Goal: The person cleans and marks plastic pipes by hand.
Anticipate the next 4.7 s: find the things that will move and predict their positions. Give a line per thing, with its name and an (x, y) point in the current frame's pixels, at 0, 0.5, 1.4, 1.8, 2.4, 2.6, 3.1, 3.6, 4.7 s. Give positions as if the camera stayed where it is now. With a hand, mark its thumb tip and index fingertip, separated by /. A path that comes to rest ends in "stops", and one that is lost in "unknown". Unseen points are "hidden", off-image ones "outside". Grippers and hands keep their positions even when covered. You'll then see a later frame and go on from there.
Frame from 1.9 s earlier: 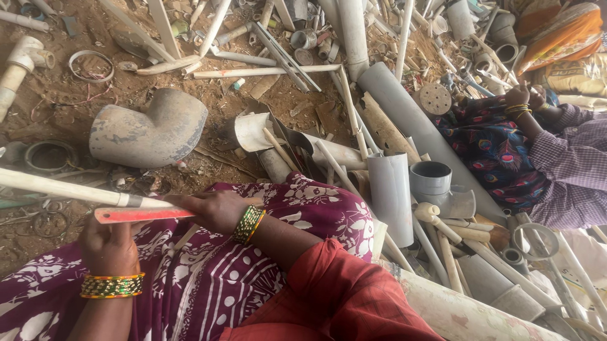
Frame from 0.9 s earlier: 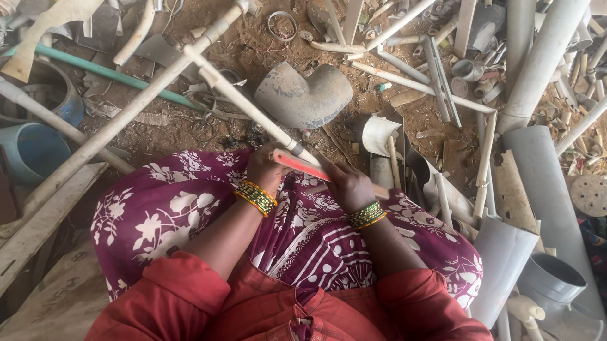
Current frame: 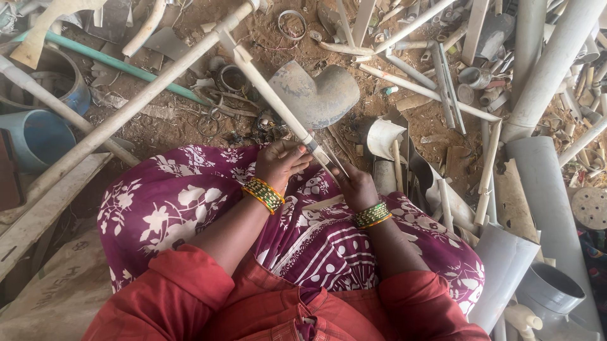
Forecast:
white plastic pipe: (283, 112) (278, 108) (295, 101) (288, 108) (288, 104) (287, 106) (288, 108) (287, 109) (295, 108)
red flat metal blade: (337, 163) (348, 164) (351, 165) (332, 169) stops
right hand: (334, 169)/(335, 157) (329, 178)/(335, 157) (329, 175)/(341, 148) (318, 183)/(328, 159) (320, 181)/(327, 155) (321, 182)/(328, 154) (320, 181)/(327, 154) (320, 183)/(326, 157) (323, 177)/(328, 158)

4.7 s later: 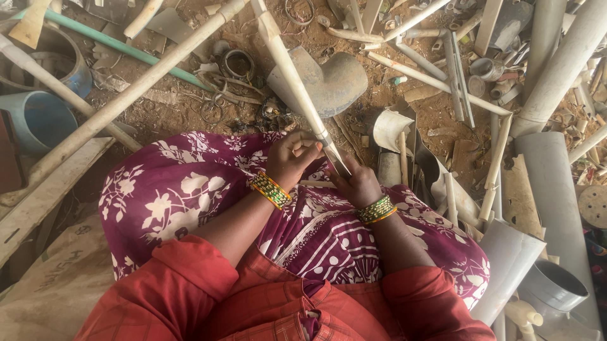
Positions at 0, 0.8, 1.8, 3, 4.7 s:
white plastic pipe: (303, 99) (295, 99) (323, 102) (325, 110) (294, 106)
red flat metal blade: (340, 163) (330, 154) (362, 146) (354, 151) (375, 152)
left hand: (318, 145)/(319, 143) (312, 141)/(314, 143) (302, 132)/(307, 135) (325, 146)/(332, 122) (312, 131)/(320, 119)
right hand: (329, 172)/(334, 152) (334, 169)/(340, 146) (340, 173)/(342, 170) (332, 180)/(329, 174) (379, 148)/(375, 142)

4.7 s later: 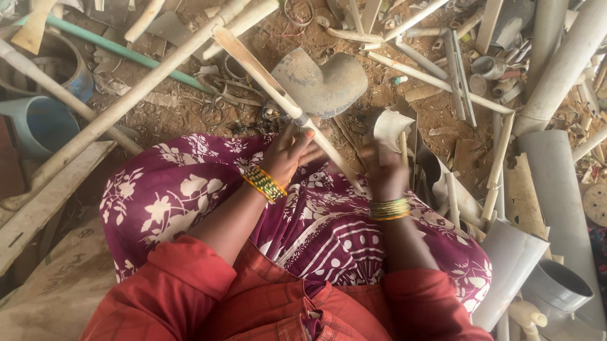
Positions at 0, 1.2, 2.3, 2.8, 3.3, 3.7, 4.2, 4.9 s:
white plastic pipe: (289, 107) (296, 105) (299, 102) (291, 106) (293, 108) (308, 109) (293, 112) (303, 121)
red flat metal blade: (372, 152) (346, 163) (346, 156) (333, 159) (348, 154) (358, 142) (338, 153) (333, 161)
left hand: (308, 131)/(316, 120) (297, 125)/(301, 124) (286, 116)/(289, 117) (293, 122)/(294, 123) (290, 123)/(290, 123) (286, 121)/(293, 122) (297, 124)/(300, 121) (312, 140)/(313, 138)
right hand: (376, 147)/(372, 142) (329, 168)/(337, 147) (334, 164)/(340, 149) (337, 165)/(339, 139) (335, 168)/(327, 171) (344, 161)/(334, 178) (343, 157)/(344, 143) (340, 169)/(339, 145)

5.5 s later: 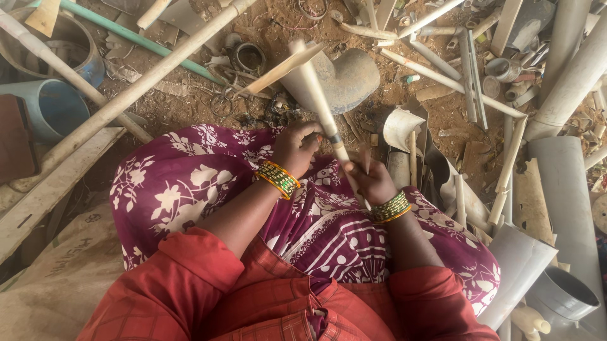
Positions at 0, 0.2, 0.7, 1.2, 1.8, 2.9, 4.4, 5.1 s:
white plastic pipe: (329, 125) (333, 123) (332, 123) (328, 119) (336, 119) (325, 119) (356, 120) (339, 81)
red flat metal blade: (366, 159) (376, 155) (372, 159) (355, 154) (379, 152) (370, 157) (385, 162) (456, 179)
left hand: (317, 139)/(322, 133) (325, 133)/(331, 125) (334, 144)/(335, 138) (329, 144)/(328, 147) (324, 145)/(333, 136) (331, 138)/(329, 138) (347, 177)/(352, 160) (321, 126)/(322, 106)
right hand: (347, 165)/(342, 151) (352, 166)/(341, 161) (353, 164)/(343, 157) (343, 160)/(356, 143) (351, 159)/(357, 141) (345, 159)/(355, 147) (358, 161)/(351, 152) (410, 183)/(416, 173)

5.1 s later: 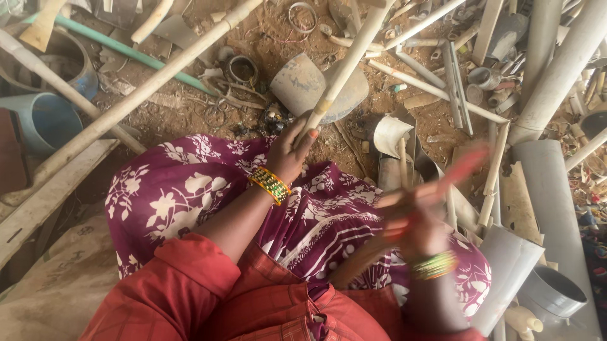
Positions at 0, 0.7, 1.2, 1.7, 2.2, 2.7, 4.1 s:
white plastic pipe: (332, 90) (340, 121) (338, 127) (338, 157) (306, 132) (319, 124) (338, 138)
red flat metal blade: (446, 182) (387, 114) (357, 150) (386, 118) (425, 138) (361, 145) (383, 133)
left hand: (316, 133)/(316, 113) (314, 141)/(316, 123) (314, 143)/(309, 131) (323, 166)/(332, 153) (305, 137)/(310, 125) (308, 146)/(302, 131) (325, 156)/(322, 141)
right hand: (402, 187)/(408, 177) (388, 166)/(393, 141) (362, 165)/(355, 137) (375, 159)/(391, 134) (416, 159)/(414, 165) (364, 162)/(364, 139) (391, 149)/(382, 132)

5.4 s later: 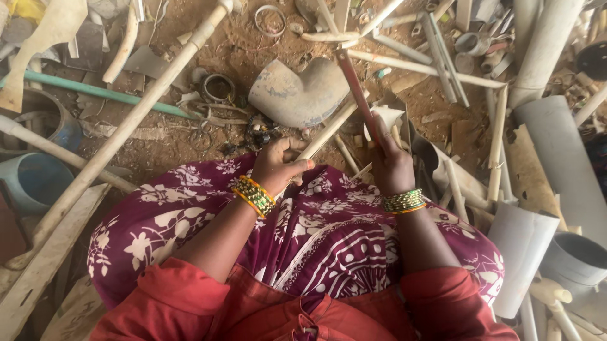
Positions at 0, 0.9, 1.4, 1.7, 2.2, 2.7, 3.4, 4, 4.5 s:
white plastic pipe: (322, 138) (324, 140) (339, 170) (346, 161) (339, 140) (343, 143) (348, 148) (342, 138) (340, 137)
red flat metal blade: (360, 99) (316, 145) (436, 99) (437, 102) (389, 98) (380, 110) (396, 115) (357, 139) (342, 144)
left hand: (308, 164)/(305, 151) (312, 164)/(309, 151) (316, 158)/(329, 172) (325, 178)/(325, 168) (322, 170)/(318, 153) (318, 170)/(329, 155) (319, 171)/(334, 158) (312, 158)/(331, 154) (317, 169)/(322, 153)
right hand: (368, 151)/(372, 126) (353, 164)/(339, 148) (396, 138)/(418, 118) (400, 135)/(427, 116) (390, 138)/(399, 113) (382, 143)/(383, 119) (387, 132)/(395, 109) (371, 145)/(359, 129) (360, 155)/(350, 133)

